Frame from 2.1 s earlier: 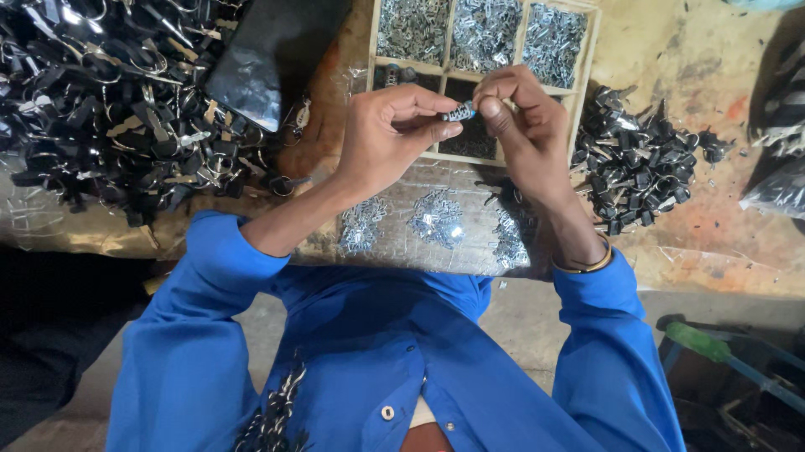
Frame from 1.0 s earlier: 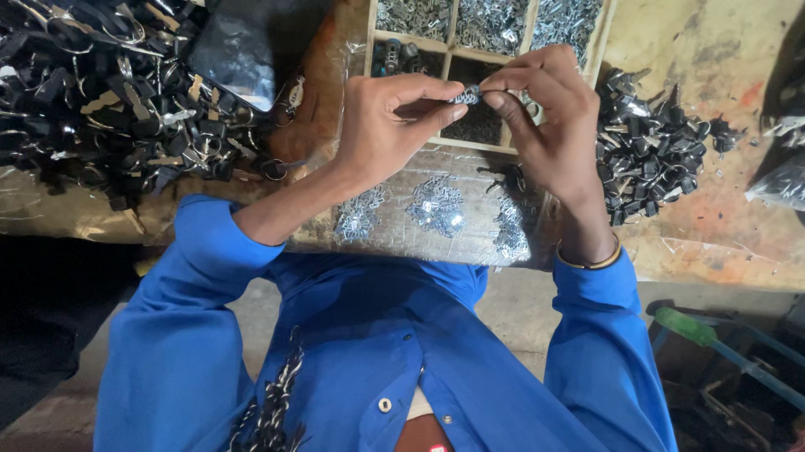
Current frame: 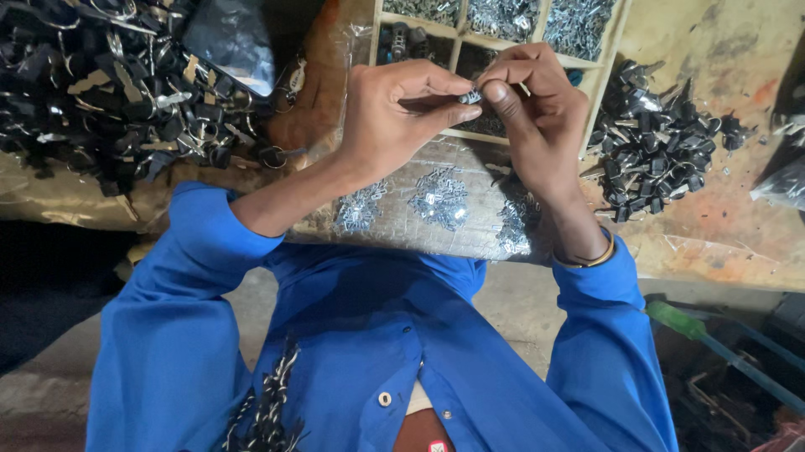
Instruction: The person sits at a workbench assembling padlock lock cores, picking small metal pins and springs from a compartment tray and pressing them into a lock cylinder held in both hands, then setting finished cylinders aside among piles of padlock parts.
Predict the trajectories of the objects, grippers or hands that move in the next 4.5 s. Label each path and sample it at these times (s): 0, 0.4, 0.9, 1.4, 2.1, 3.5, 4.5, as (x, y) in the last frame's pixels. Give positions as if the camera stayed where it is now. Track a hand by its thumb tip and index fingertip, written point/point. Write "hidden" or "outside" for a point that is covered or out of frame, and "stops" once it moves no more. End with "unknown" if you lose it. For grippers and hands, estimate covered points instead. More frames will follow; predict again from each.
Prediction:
right hand: (487, 87)/(487, 84) (484, 93)/(482, 84) (472, 102)/(475, 87) (511, 96)/(512, 87) (497, 90)/(507, 86) (483, 101)/(484, 86) (501, 91)/(502, 87)

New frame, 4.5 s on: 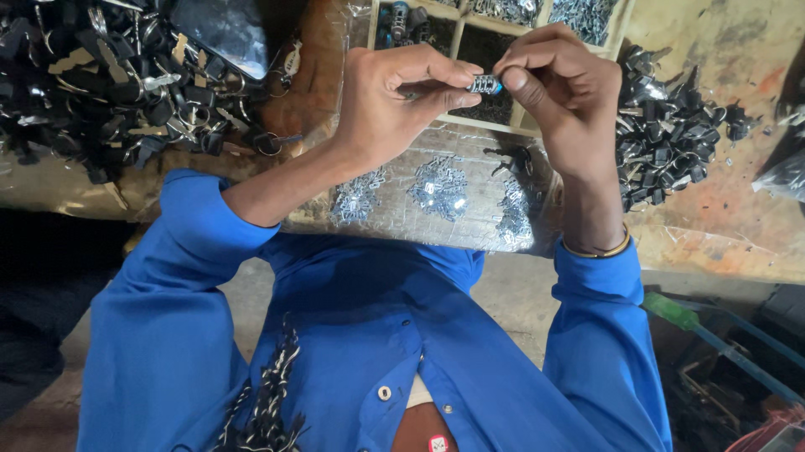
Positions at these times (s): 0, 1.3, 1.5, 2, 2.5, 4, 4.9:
small metal lock cylinder with blue end: (485, 84) (486, 84) (458, 134) (399, 250) (410, 244) (407, 241) (424, 254)
left hand: (468, 90)/(468, 77) (474, 99)/(469, 80) (438, 144)/(432, 131) (392, 258)/(390, 240) (405, 254)/(399, 238) (402, 255)/(396, 240) (413, 263)/(412, 251)
right hand: (506, 76)/(507, 71) (517, 185)/(523, 168) (507, 208)/(529, 206) (465, 259)/(511, 230) (439, 260)/(444, 255) (431, 256)/(438, 249) (476, 236)/(483, 223)

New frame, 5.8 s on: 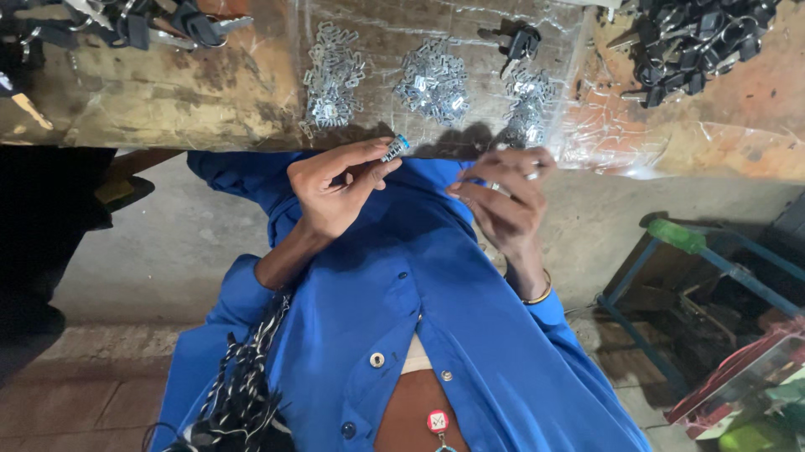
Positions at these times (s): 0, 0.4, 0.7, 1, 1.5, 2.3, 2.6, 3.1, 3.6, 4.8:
small metal lock cylinder with blue end: (395, 148) (393, 147) (396, 147) (395, 148) (325, 144) (373, 147) (374, 148) (365, 151) (373, 149) (400, 162)
left hand: (390, 164)/(381, 147) (387, 164)/(381, 145) (378, 163)/(381, 147) (378, 165)/(382, 148) (320, 161)/(307, 147) (370, 166)/(360, 146) (367, 166)/(359, 149) (359, 163)/(349, 149) (368, 167)/(358, 149) (386, 175)/(386, 166)
right hand: (448, 189)/(457, 183) (418, 167)/(406, 149) (404, 159)/(422, 129) (403, 160)/(419, 134) (359, 163)/(361, 132) (393, 154)/(395, 153) (380, 160)/(394, 166) (399, 146)/(399, 127) (407, 163)/(410, 155) (399, 176)/(405, 171)

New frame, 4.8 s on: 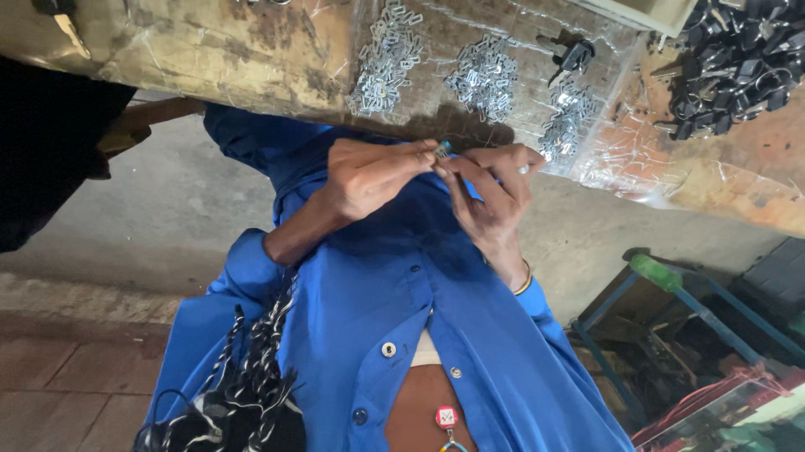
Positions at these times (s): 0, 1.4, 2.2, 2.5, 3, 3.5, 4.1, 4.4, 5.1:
small metal lock cylinder with blue end: (441, 152) (431, 137) (444, 142) (444, 147) (444, 158) (447, 159) hidden hidden hidden
black-headed keys on a ring: (574, 56) (574, 56) (574, 56) (574, 56) (619, 226) hidden hidden hidden hidden
left hand: (423, 163)/(428, 153) (424, 153)/(418, 133) (415, 157)/(428, 151) (441, 186)/(456, 169) (447, 162)/(448, 138) (444, 166)/(442, 145) (420, 127)/(426, 100) (417, 162)/(416, 150) (401, 142)/(409, 135)
right hand: (437, 166)/(446, 162) (479, 151)/(488, 143) (439, 161)/(458, 127) (450, 175)/(467, 160) (593, 156)/(606, 142) (460, 170)/(464, 151) (765, 46)/outside (716, 49)/(745, 13) (756, 62)/(771, 57)

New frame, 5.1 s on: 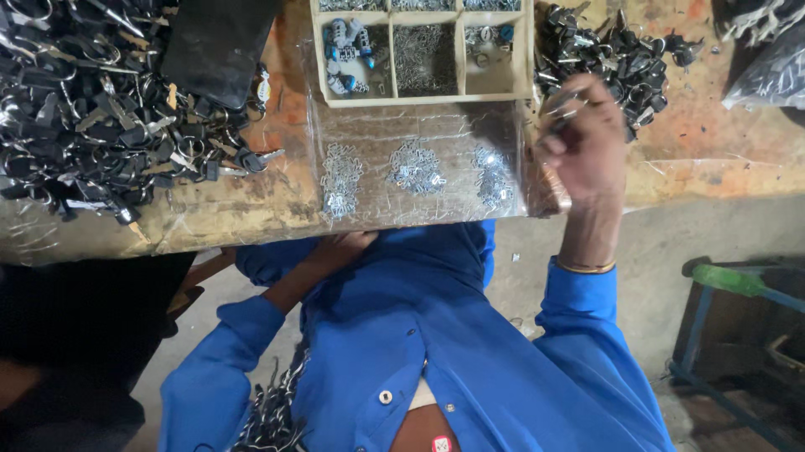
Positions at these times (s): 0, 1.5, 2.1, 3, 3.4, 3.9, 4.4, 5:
small metal lock cylinder with blue end: hidden hidden (389, 32) (402, 39) (396, 48) (397, 52) (396, 51) (401, 43)
black-headed keys on a ring: (558, 118) (468, 115) (471, 124) stops
left hand: (378, 231)/(383, 224) (360, 55)/(363, 59) (387, 38)/(389, 11) (394, 58)/(391, 32) (394, 59)/(389, 40) (395, 61)/(390, 46) (397, 63)/(388, 48) (395, 58)/(389, 39)
right hand: (567, 101)/(571, 96) (464, 126)/(464, 116) (402, 61)/(412, 50) (420, 35)/(423, 22) (412, 45)/(411, 33) (411, 48)/(401, 39) (402, 61)/(391, 38) (433, 41)/(434, 26)

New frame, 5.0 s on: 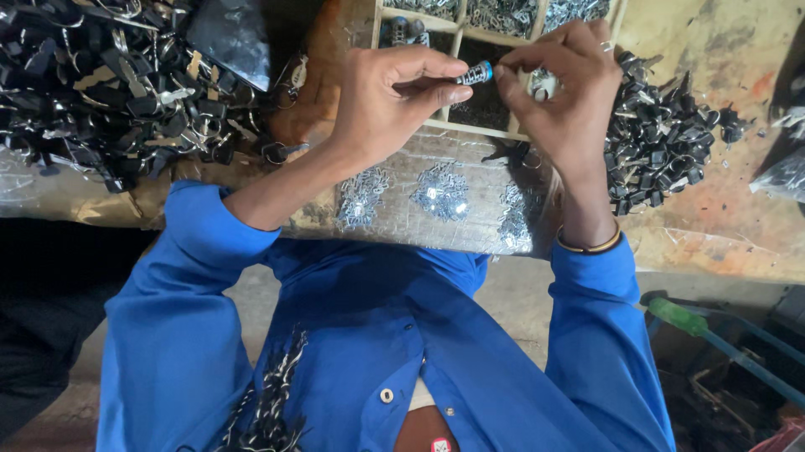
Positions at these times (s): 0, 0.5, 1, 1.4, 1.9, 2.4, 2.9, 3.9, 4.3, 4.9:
left hand: (462, 89)/(462, 67) (465, 96)/(462, 77) (463, 90)/(468, 70) (462, 92)/(463, 72) (459, 90)/(463, 74) (461, 95)/(463, 78) stops
right hand: (504, 74)/(512, 62) (474, 89)/(475, 77) (494, 67)/(495, 59) (484, 81)/(481, 69) (479, 93)/(476, 75) (509, 62)/(506, 52) (496, 87)/(500, 74) (486, 88)/(502, 77) (497, 91)/(502, 78) (501, 74)/(501, 66)

